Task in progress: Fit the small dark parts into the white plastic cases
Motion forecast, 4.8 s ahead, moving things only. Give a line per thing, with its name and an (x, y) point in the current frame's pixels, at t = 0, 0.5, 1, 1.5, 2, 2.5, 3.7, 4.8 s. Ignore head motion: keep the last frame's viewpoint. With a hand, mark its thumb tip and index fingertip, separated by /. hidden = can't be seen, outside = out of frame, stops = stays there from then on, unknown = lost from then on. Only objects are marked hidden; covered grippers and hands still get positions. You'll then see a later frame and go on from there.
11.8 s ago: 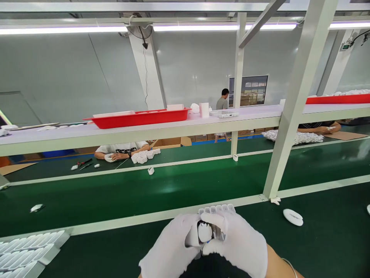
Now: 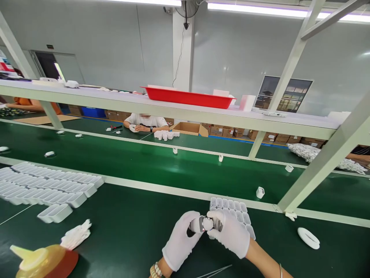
white plastic case: (197, 225) (198, 229) (195, 226) (196, 228) (202, 237) (202, 241) (203, 240) (203, 245)
small dark part with white cap: (208, 224) (208, 227) (204, 224) (203, 225) (209, 229) (208, 232) (207, 232) hidden
left hand: (199, 228)/(200, 217) (199, 232)/(202, 220) (200, 232)/(200, 218) (199, 233)/(199, 219) (202, 244)/(203, 228) (200, 247)/(204, 225) (201, 248)/(203, 226) (208, 249)/(205, 229)
right hand: (212, 231)/(205, 218) (212, 233)/(205, 226) (211, 236)/(205, 216) (209, 238)/(204, 220) (208, 232)/(204, 215) (207, 235)/(203, 217) (201, 239)/(200, 220) (205, 231)/(194, 222)

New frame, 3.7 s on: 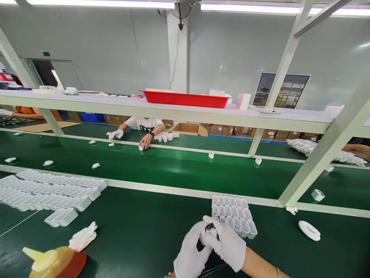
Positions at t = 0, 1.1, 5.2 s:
white plastic case: (206, 236) (208, 241) (261, 188)
white plastic case: (215, 199) (215, 199) (207, 199)
left hand: (205, 244)/(206, 223) (211, 245)/(208, 226) (205, 202)/(202, 193)
right hand: (204, 235)/(202, 218) (207, 227)/(196, 219) unknown

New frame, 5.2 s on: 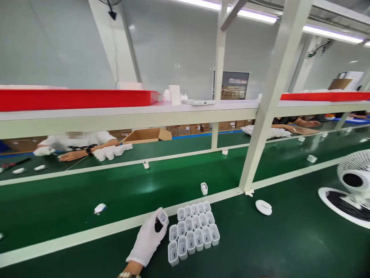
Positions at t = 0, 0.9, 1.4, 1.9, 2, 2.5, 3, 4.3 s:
white plastic case: (163, 218) (166, 213) (159, 217) (149, 222) (146, 223) (146, 247) (148, 245) (147, 265)
small dark part with white cap: (100, 208) (100, 208) (125, 204) (153, 198) (159, 216) (151, 249) (152, 249) (150, 255)
left hand: (164, 221)/(161, 210) (170, 213)/(168, 208) unknown

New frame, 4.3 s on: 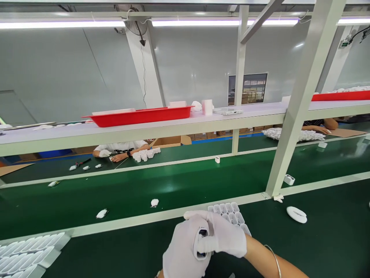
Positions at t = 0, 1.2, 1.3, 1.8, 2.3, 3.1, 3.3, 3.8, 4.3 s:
white plastic case: (201, 243) hidden hidden (211, 195) stops
white plastic case: hidden (207, 225) (207, 225) (186, 210) (179, 205) (187, 225) (187, 227) (190, 228) (197, 237)
small dark part with white cap: (154, 202) (154, 202) (154, 202) hidden hidden (200, 222) (201, 222) (202, 225) (211, 234)
left hand: (204, 242)/(205, 239) (203, 233)/(208, 233) (206, 233)/(209, 234) (188, 211)/(187, 216) (178, 211)/(176, 195) (184, 231)/(191, 213) (183, 230)/(195, 215) (188, 235)/(193, 215) (191, 242)/(197, 219)

